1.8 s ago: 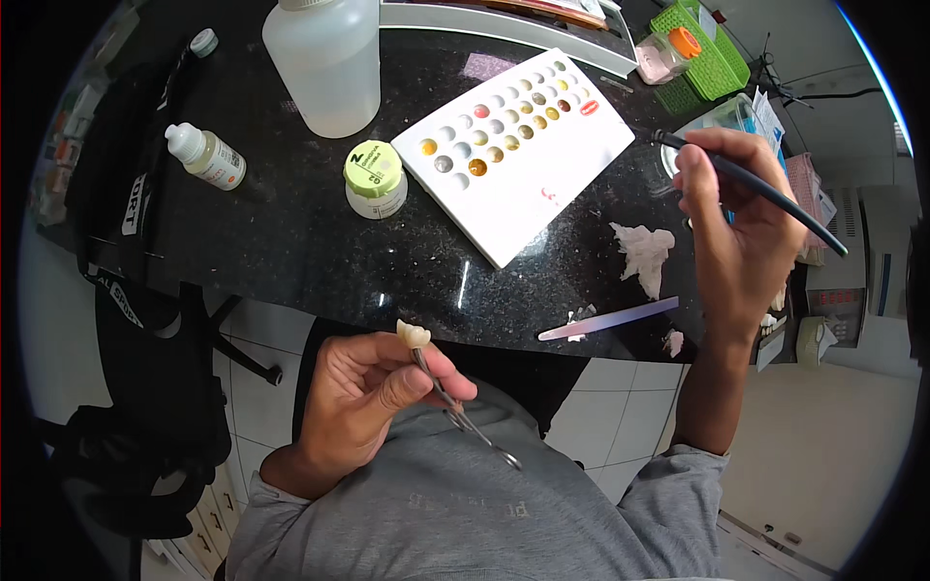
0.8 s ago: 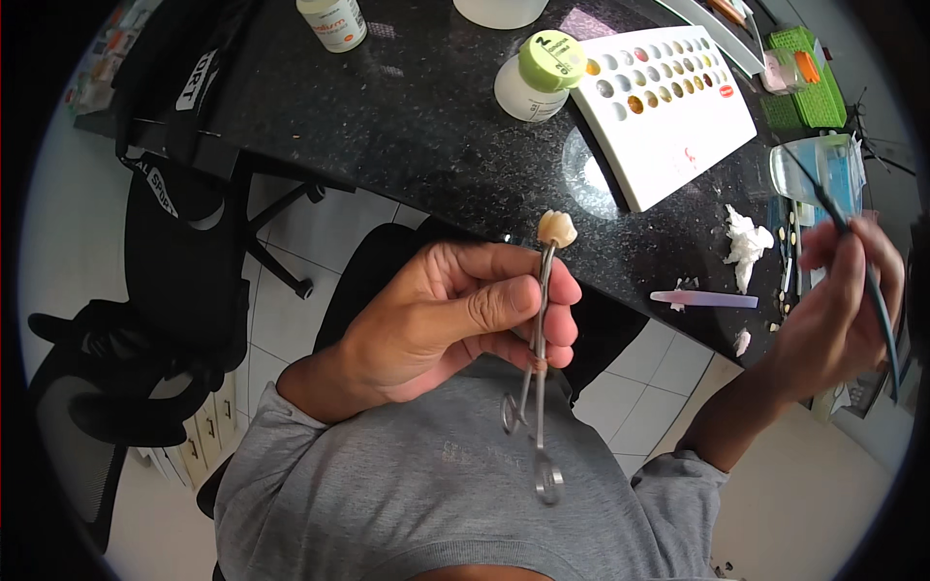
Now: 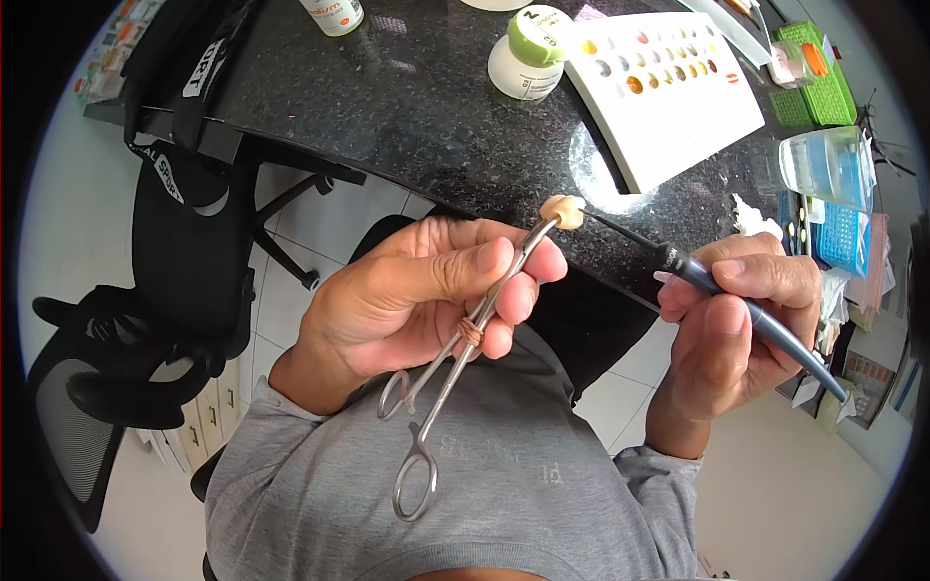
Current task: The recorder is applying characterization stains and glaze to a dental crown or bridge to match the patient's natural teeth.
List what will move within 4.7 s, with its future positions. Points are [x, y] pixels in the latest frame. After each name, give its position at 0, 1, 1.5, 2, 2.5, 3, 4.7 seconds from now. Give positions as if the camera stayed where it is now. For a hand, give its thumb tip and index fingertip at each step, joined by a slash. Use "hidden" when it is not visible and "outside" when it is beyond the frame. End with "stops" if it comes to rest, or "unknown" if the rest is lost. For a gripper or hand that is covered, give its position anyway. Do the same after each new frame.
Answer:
dark-handled fine stain brush: [722, 295] [718, 297] [717, 312] [709, 312] [705, 306] [710, 308] [832, 180]
steel locking forceps: [471, 331] [480, 335] [487, 339] [488, 341] [487, 339] [490, 339] [499, 248]
ceramic dental crown: [564, 212] [564, 213] [561, 209] [560, 208] [561, 209] [560, 210] [534, 247]
left hand: [482, 221]/[553, 250] [495, 236]/[551, 263] [498, 240]/[555, 266] [502, 242]/[555, 268] [502, 241]/[552, 266] [497, 242]/[553, 263] [481, 254]/[506, 226]
right hand: [710, 290]/[732, 266] [704, 299]/[729, 272] [697, 318]/[719, 282] [686, 317]/[707, 283] [684, 306]/[706, 274] [691, 312]/[715, 283] [800, 144]/[796, 134]

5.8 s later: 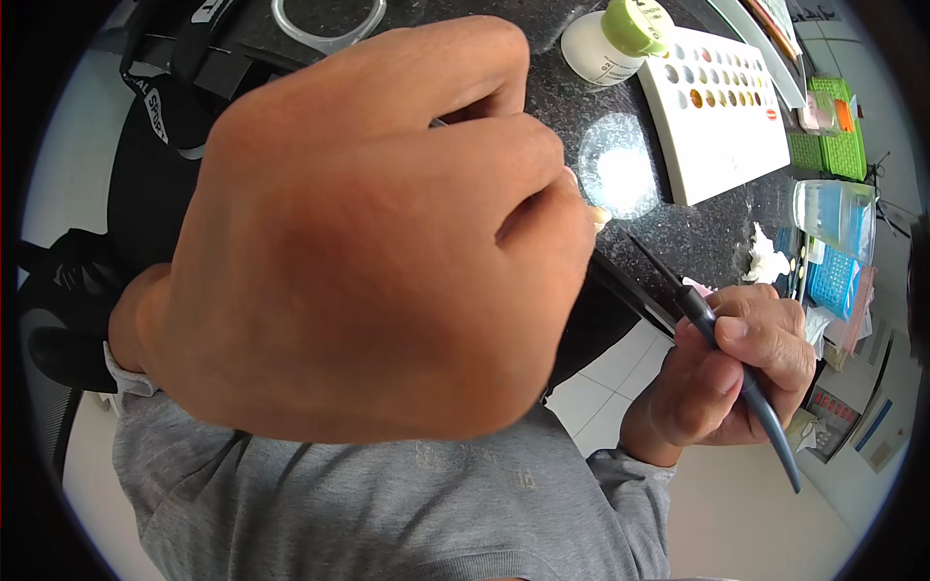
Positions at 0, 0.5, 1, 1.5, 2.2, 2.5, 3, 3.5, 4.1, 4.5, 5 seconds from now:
dark-handled fine stain brush: [722, 346] [708, 336] [709, 339] [721, 338] [844, 233] [842, 231] [869, 256] [748, 358] [739, 345] [731, 347] [727, 351]
steel locking forceps: [328, 41] [334, 30] [328, 27] [340, 28] [501, 188] [490, 193] [370, 16] hidden hidden hidden outside
ceramic dental crown: [599, 218] [606, 212] [607, 212] [604, 220] [597, 243] [585, 237] [603, 225] hidden hidden hidden hidden
left hand: [536, 212]/[576, 160] [536, 217]/[572, 162] [539, 218]/[573, 156] [530, 213]/[568, 158] [500, 199]/[571, 185] [502, 202]/[553, 188] [540, 204]/[558, 173] [564, 213]/[589, 171] [551, 211]/[577, 169] [543, 208]/[567, 167] [553, 209]/[583, 165]
right hand: [693, 340]/[718, 313] [671, 332]/[698, 311] [677, 333]/[700, 312] [701, 335]/[729, 310] [817, 192]/[818, 182] [813, 193]/[819, 182] [875, 255]/[869, 224] [703, 343]/[729, 322] [700, 326]/[724, 303] [687, 325]/[712, 303] [689, 336]/[717, 316]

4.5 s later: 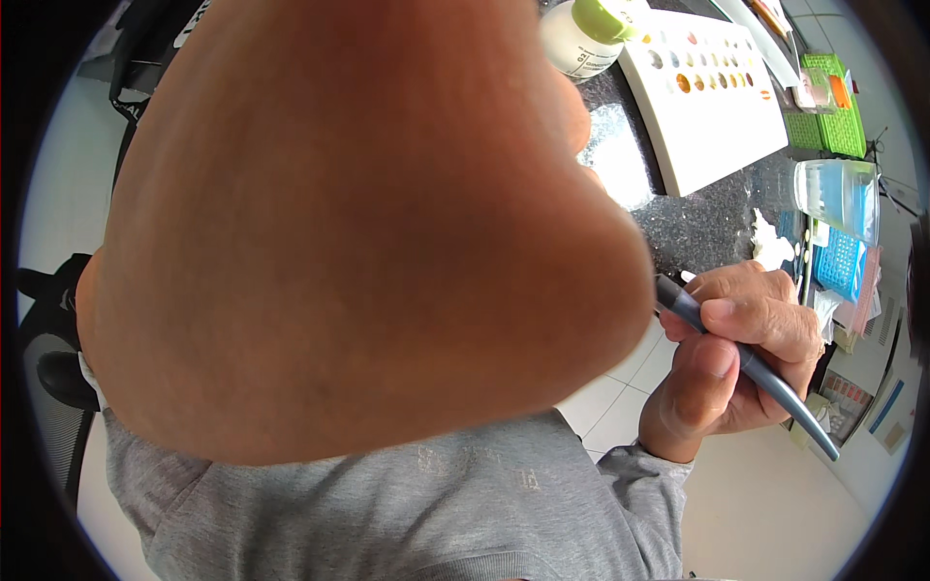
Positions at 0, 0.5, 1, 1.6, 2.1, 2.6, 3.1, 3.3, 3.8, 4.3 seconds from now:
dark-handled fine stain brush: [735, 346] [732, 350] [724, 349] [724, 351] [724, 351] [870, 264] [844, 228] [844, 225] [819, 355] [747, 354]
steel locking forceps: hidden [182, 30] hidden hidden hidden [483, 185] [568, 219] [591, 229] hidden hidden
left hand: [529, 213]/[551, 168] [538, 214]/[567, 165] [540, 211]/[568, 166] [542, 212]/[567, 166] [537, 211]/[564, 167] [499, 204]/[566, 177] [502, 201]/[570, 179] [541, 214]/[585, 192] [598, 217]/[631, 194] [557, 218]/[568, 199]
right hand: [690, 324]/[714, 301] [692, 336]/[719, 314] [680, 330]/[715, 305] [681, 332]/[712, 306] [685, 331]/[713, 306] [842, 220]/[851, 202] [809, 181]/[819, 167] [811, 179]/[820, 166] [830, 369]/[831, 306] [724, 346]/[740, 307]

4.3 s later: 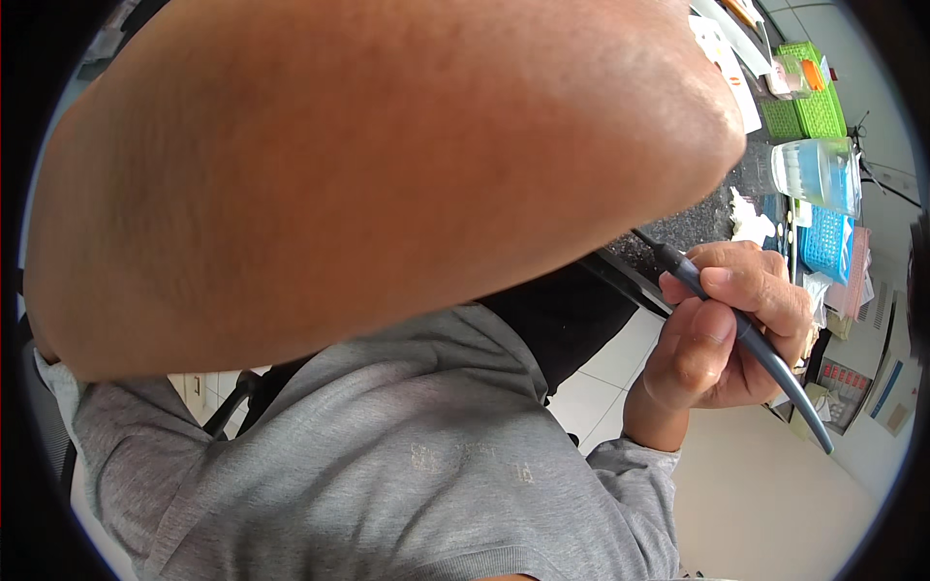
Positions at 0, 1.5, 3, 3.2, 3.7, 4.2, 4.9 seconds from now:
dark-handled fine stain brush: [729, 309] [702, 324] [719, 313] [717, 314] [827, 287] [818, 188] [826, 197]
steel locking forceps: hidden hidden hidden hidden [544, 179] [484, 292] [612, 362]
ceramic dental crown: hidden hidden hidden hidden [605, 200] [469, 254] [617, 217]
left hand: [533, 186]/[542, 168] [521, 182]/[523, 161] [530, 213]/[556, 167] [539, 211]/[567, 165] [511, 177]/[572, 146] [479, 270]/[509, 248] [613, 299]/[629, 289]
right hand: [705, 303]/[717, 265] [677, 303]/[697, 283] [678, 292]/[706, 272] [677, 290]/[705, 271] [822, 267]/[839, 245] [789, 150]/[788, 147] [792, 150]/[792, 147]

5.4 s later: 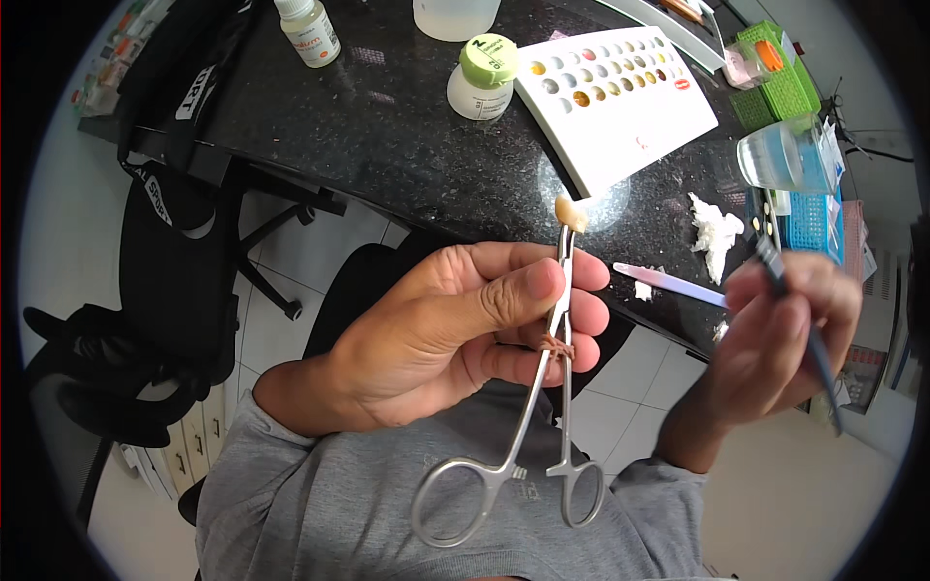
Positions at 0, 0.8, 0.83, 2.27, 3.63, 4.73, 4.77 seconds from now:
dark-handled fine stain brush: [792, 305] [690, 312] [690, 311] [688, 324] [825, 202] [833, 226] [826, 238]
steel locking forceps: [555, 349] [547, 351] [547, 351] [559, 345] [573, 365] [558, 354] [559, 354]
ceramic dental crown: [571, 214] [573, 213] [572, 213] [571, 209] [557, 248] [565, 228] [566, 228]
left hand: [530, 249]/[592, 274] [527, 236]/[587, 269] [527, 236]/[588, 270] [531, 248]/[594, 265] [561, 311]/[578, 301] [546, 293]/[588, 292] [548, 293]/[590, 290]
right hand: [789, 300]/[801, 257] [658, 317]/[689, 288] [657, 319]/[688, 288] [657, 317]/[685, 293] [778, 161]/[781, 150] [828, 214]/[826, 179] [836, 242]/[834, 197]

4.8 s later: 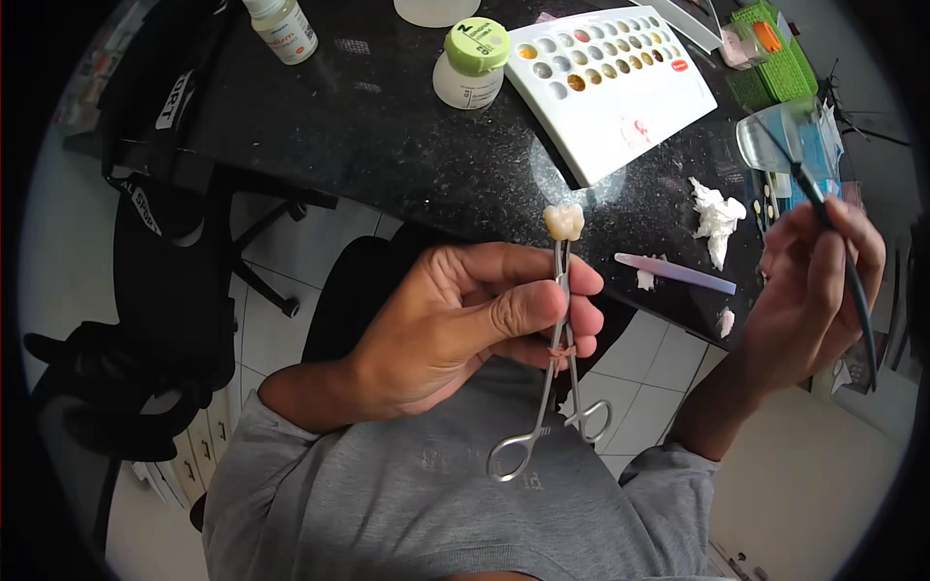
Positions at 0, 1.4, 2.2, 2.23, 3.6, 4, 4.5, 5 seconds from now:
dark-handled fine stain brush: [831, 228] [679, 325] [678, 317] [673, 316] [666, 303] [665, 300] [663, 301] [810, 257]
steel locking forceps: [561, 352] [525, 309] [526, 313] [526, 313] [516, 332] [513, 333] [511, 336] [503, 335]
ceramic dental crown: [564, 221] [535, 239] [533, 231] [532, 231] [518, 210] [518, 208] [519, 206] [489, 224]
left hand: [547, 290]/[591, 284] [527, 286]/[539, 247] [531, 285]/[542, 249] [530, 284]/[542, 249] [512, 268]/[550, 261] [506, 269]/[545, 261] [504, 266]/[548, 259] [485, 277]/[521, 275]
right hand: [842, 233]/[839, 186] [638, 322]/[675, 298] [642, 312]/[675, 290] [641, 313]/[674, 291] [638, 307]/[674, 282] [630, 301]/[671, 280] [625, 304]/[670, 279] [787, 274]/[815, 236]

